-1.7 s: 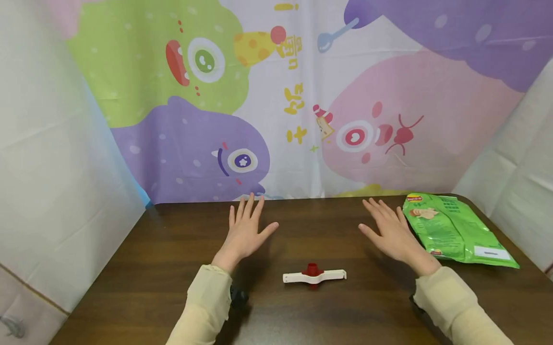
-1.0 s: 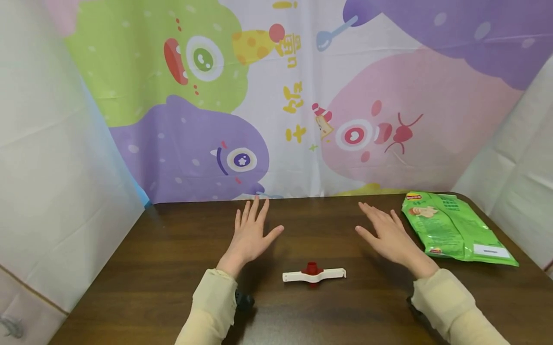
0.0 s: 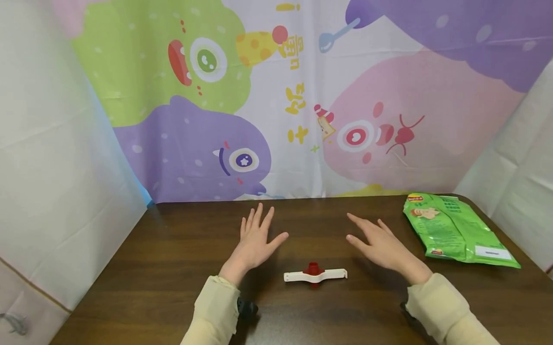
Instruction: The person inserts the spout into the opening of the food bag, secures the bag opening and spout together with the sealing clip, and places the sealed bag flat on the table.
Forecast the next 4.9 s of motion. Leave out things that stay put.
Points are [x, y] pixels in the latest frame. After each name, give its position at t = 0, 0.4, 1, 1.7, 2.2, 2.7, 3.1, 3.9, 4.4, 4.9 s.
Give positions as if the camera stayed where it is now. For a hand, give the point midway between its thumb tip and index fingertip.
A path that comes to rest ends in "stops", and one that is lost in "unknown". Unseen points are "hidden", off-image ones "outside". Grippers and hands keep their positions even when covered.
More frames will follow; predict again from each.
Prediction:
right hand: [342, 223] [337, 230] [333, 235] [332, 243] [328, 248] [326, 252] [326, 259] [328, 267] [330, 270] [332, 271]

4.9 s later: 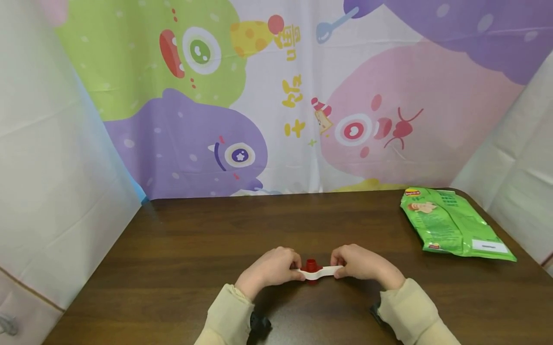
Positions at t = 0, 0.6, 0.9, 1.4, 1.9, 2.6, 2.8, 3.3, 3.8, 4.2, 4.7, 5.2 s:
red plastic spout: [311, 265] [309, 256] [307, 251] [306, 242] stops
white sealing clip: [313, 275] [311, 264] [310, 257] [309, 248] [308, 244] [307, 244] stops
left hand: [298, 270] [296, 259] [294, 254] [294, 249] [293, 244] stops
right hand: [329, 267] [325, 258] [323, 250] [322, 240] [322, 234] [322, 238] [322, 237] [321, 239] [321, 239] [321, 241] [321, 240] [322, 236]

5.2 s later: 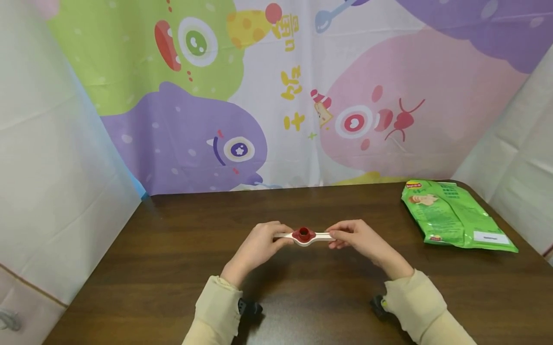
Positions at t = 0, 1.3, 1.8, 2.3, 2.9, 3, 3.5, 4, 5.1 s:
left hand: [293, 237] [304, 238] [303, 232] [303, 231] [303, 231] [303, 231] [302, 230] [303, 234] [306, 238]

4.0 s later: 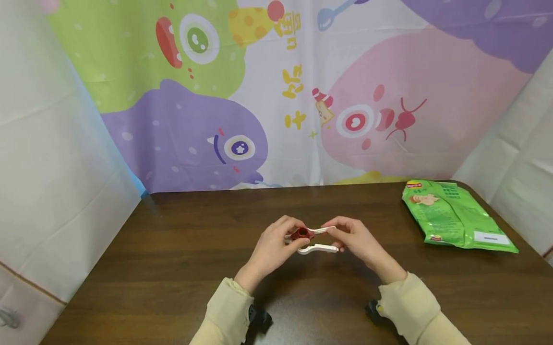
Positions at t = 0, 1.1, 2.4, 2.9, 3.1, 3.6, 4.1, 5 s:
white sealing clip: [310, 245] [310, 251] [307, 261] stops
right hand: [320, 227] [318, 229] [319, 235] [332, 224] [338, 219] [356, 213] [372, 204] [408, 198]

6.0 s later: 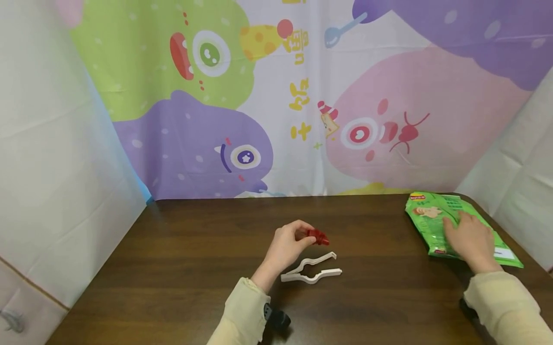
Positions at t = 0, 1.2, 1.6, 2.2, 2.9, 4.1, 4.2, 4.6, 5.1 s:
red plastic spout: [318, 237] [319, 237] [319, 236] [321, 237] [323, 236] [328, 236] stops
green chip bag: [459, 227] [457, 227] [451, 228] [442, 228] [436, 229] [427, 234] [426, 235] [423, 235] [416, 237]
right hand: [439, 212] [464, 223] [461, 225] [454, 228] [448, 232] unknown

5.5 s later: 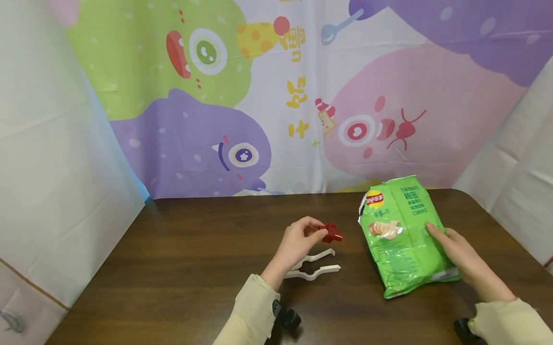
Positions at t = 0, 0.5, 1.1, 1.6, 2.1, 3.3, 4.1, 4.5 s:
red plastic spout: [331, 233] [332, 229] [331, 226] [331, 220] [331, 219] stops
green chip bag: [406, 236] [399, 240] [394, 244] [389, 246] [385, 247] [381, 250] stops
left hand: [321, 227] [322, 224] [320, 220] [320, 215] [321, 213] [323, 207] [326, 208] [329, 212]
right hand: [422, 227] [414, 230] [410, 235] [405, 236] [402, 239] [399, 239] stops

